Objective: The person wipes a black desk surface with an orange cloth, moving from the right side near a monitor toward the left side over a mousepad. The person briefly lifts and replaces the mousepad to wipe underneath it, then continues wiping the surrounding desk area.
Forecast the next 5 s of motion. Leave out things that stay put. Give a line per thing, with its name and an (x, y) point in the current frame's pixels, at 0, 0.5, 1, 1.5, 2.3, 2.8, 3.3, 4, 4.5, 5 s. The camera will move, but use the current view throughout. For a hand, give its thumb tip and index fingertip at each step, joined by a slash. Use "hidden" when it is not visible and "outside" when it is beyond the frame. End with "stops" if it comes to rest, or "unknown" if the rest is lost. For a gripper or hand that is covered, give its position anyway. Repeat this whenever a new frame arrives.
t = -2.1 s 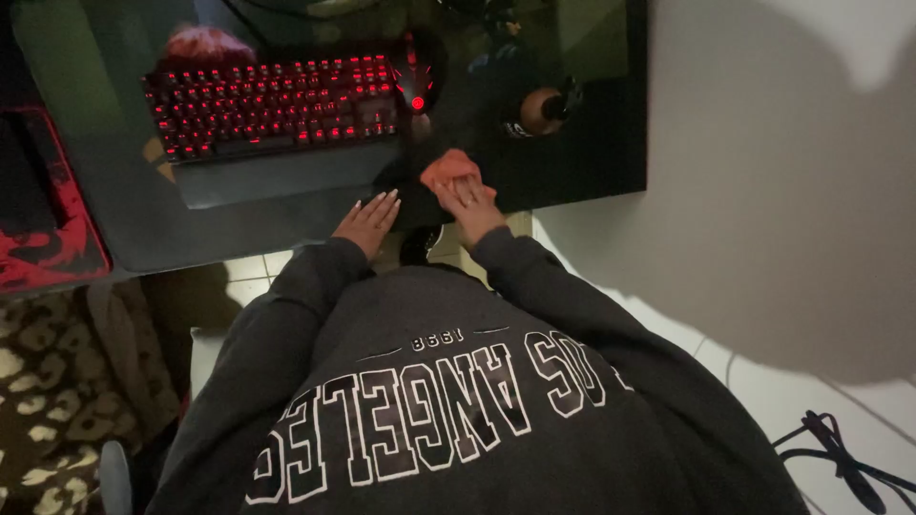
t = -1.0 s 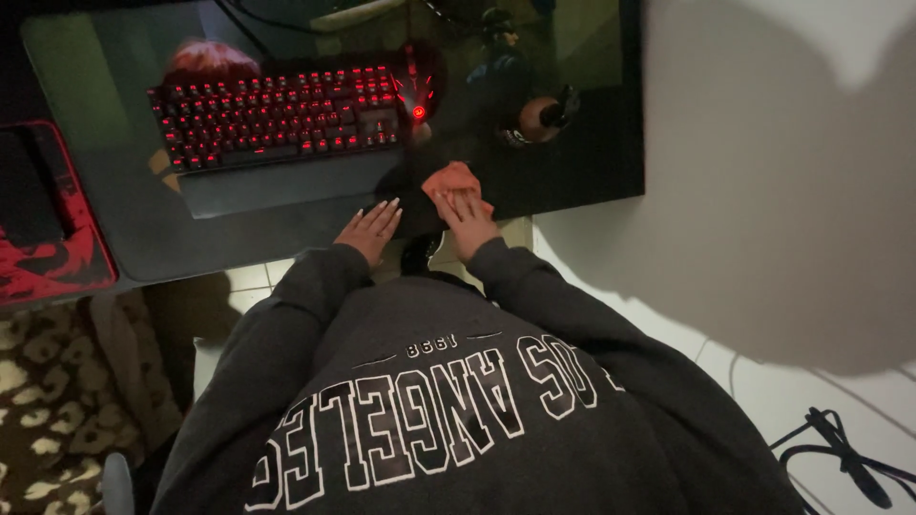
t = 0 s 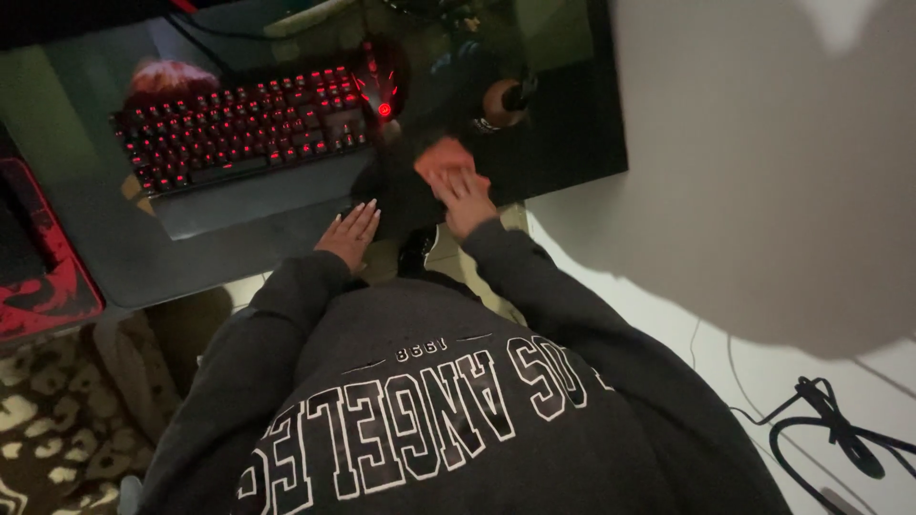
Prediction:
orange cloth: (447, 163) (428, 98) (514, 166) (584, 114) (571, 132) (447, 181) (418, 135) (429, 129) (390, 216) (269, 248)
left hand: (362, 266)/(379, 214) (354, 258)/(377, 216) (365, 252)/(384, 216) (360, 264)/(386, 216) (361, 259)/(384, 215) (346, 264)/(366, 224) (329, 276)/(345, 231) (311, 280)/(324, 238) (282, 287)/(295, 245) (236, 309)/(227, 264)
right hand: (449, 208)/(430, 176) (424, 145)/(410, 102) (512, 190)/(494, 163) (558, 142)/(563, 120) (548, 159)/(561, 124) (449, 222)/(430, 190) (421, 183)/(400, 146) (428, 171)/(418, 132) (396, 254)/(372, 228) (290, 275)/(249, 269)

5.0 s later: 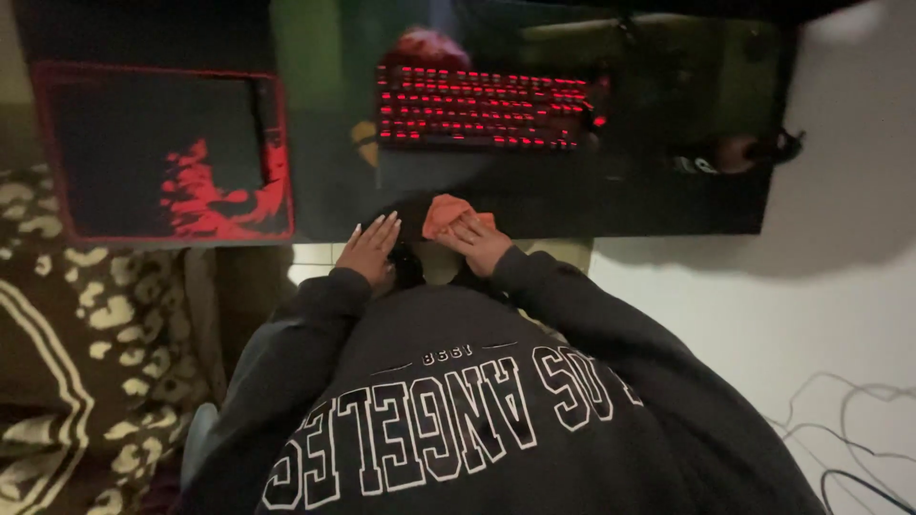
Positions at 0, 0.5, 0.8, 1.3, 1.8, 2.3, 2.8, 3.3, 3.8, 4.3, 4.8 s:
orange cloth: (452, 217) (346, 199) (290, 122) (345, 171) (322, 104) (328, 197) (314, 160) (420, 220) (449, 220) (368, 209) (433, 215)
left hand: (390, 265)/(399, 222) (338, 268)/(316, 225) (326, 255)/(313, 223) (332, 272)/(316, 227) (330, 272)/(315, 226) (325, 271)/(316, 229) (326, 271)/(311, 229) (361, 261)/(361, 222) (383, 260)/(391, 223) (348, 260)/(349, 227) (369, 252)/(374, 208)
right hand: (458, 247)/(434, 232) (359, 226)/(331, 214) (278, 131)/(290, 136) (347, 223)/(337, 185) (317, 125)/(317, 118) (351, 238)/(315, 215) (339, 207)/(304, 183) (435, 250)/(410, 237) (462, 248)/(438, 239) (393, 242)/(359, 231) (439, 239)/(421, 215)

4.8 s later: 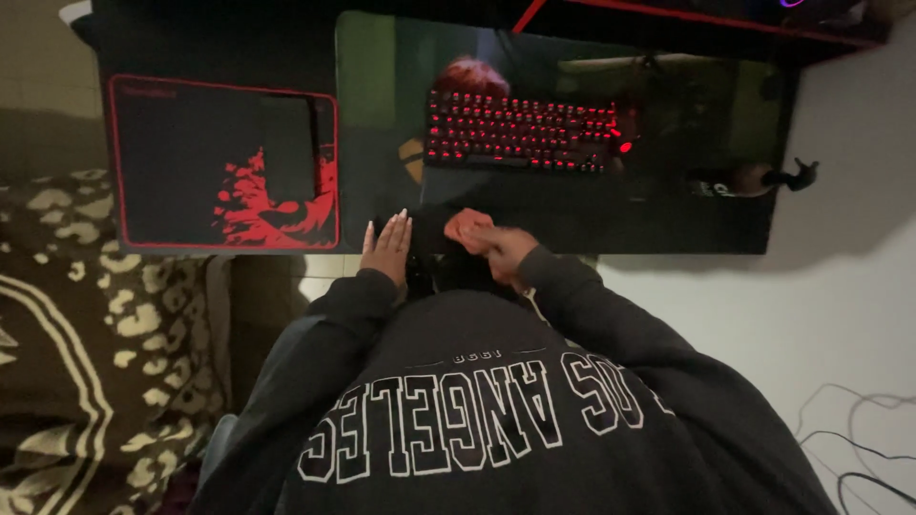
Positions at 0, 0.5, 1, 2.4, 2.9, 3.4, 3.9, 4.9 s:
orange cloth: (468, 229) outside outside outside outside outside outside outside
left hand: (402, 262)/(409, 221) (404, 253)/(412, 213) (411, 253)/(412, 216) outside (243, 7)/outside (232, 16)/outside (217, 5)/outside outside
right hand: (473, 251)/(456, 228) outside (489, 3)/outside outside outside outside outside outside

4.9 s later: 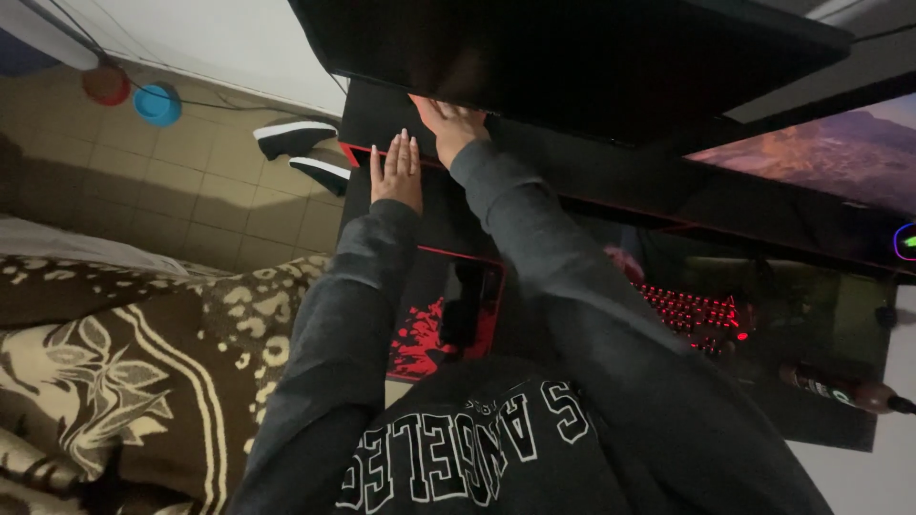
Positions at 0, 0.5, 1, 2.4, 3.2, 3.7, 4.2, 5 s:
orange cloth: (429, 106) (506, 140) (627, 168) (588, 166) (560, 160) (551, 139) (545, 137) (602, 156)
left hand: (420, 171)/(414, 138) (412, 175)/(414, 140) (482, 217)/(478, 158) (521, 204)/(537, 175) (527, 206)/(532, 164) (530, 209)/(542, 159) (523, 204)/(537, 156) (520, 204)/(525, 172)
right hand: (448, 133)/(409, 90) (509, 176)/(490, 144) (637, 198)/(632, 202) (569, 182)/(577, 158) (547, 195)/(540, 168) (544, 138)/(541, 131) (533, 137)/(540, 119) (577, 178)/(585, 155)

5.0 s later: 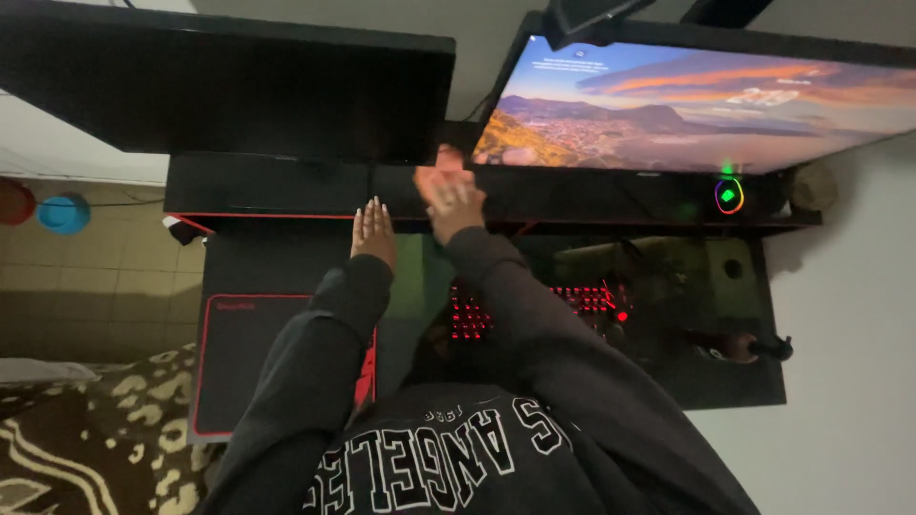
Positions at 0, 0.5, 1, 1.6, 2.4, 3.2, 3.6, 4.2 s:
orange cloth: (444, 179) (445, 186) (458, 192) (484, 182) (477, 185) (449, 145) (443, 159) (467, 200)
left hand: (387, 238)/(383, 207) (399, 239)/(403, 207) (402, 240)/(401, 209) (417, 242)/(417, 208) (431, 241)/(438, 210) (435, 238)/(444, 207) (438, 246)/(442, 218) (442, 238)/(451, 210)
right hand: (428, 203)/(428, 181) (431, 221)/(431, 191) (438, 221)/(442, 194) (471, 180)/(480, 179) (459, 192)/(474, 160) (449, 174)/(456, 171) (433, 195)/(434, 165) (466, 221)/(457, 205)

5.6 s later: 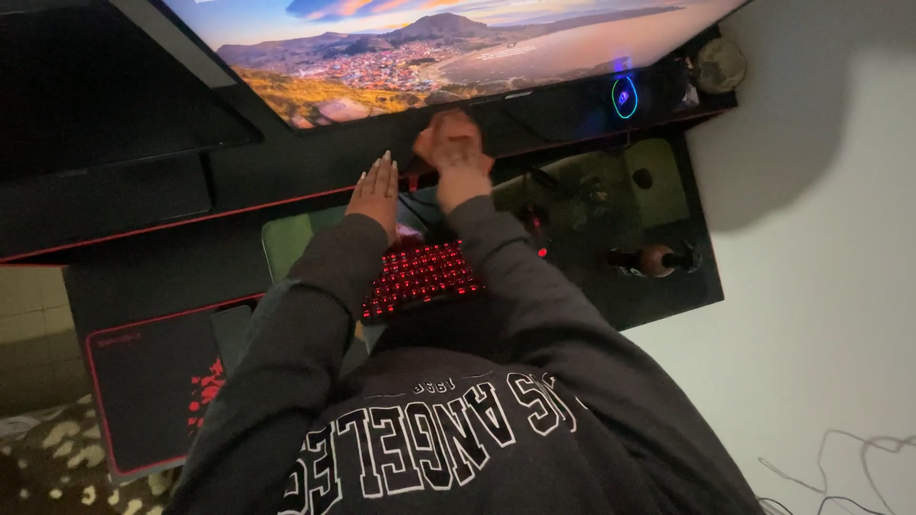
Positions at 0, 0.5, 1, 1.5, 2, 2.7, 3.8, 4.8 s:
orange cloth: (449, 139) (497, 132) (472, 137) (471, 151) (490, 125) (433, 157) (481, 124) (438, 147)
right hand: (447, 170)/(436, 141) (478, 172)/(481, 155) (462, 170)/(462, 147) (457, 186)/(458, 174) (487, 155)/(485, 136) (438, 184)/(430, 159) (470, 152)/(474, 115) (433, 179)/(427, 144)

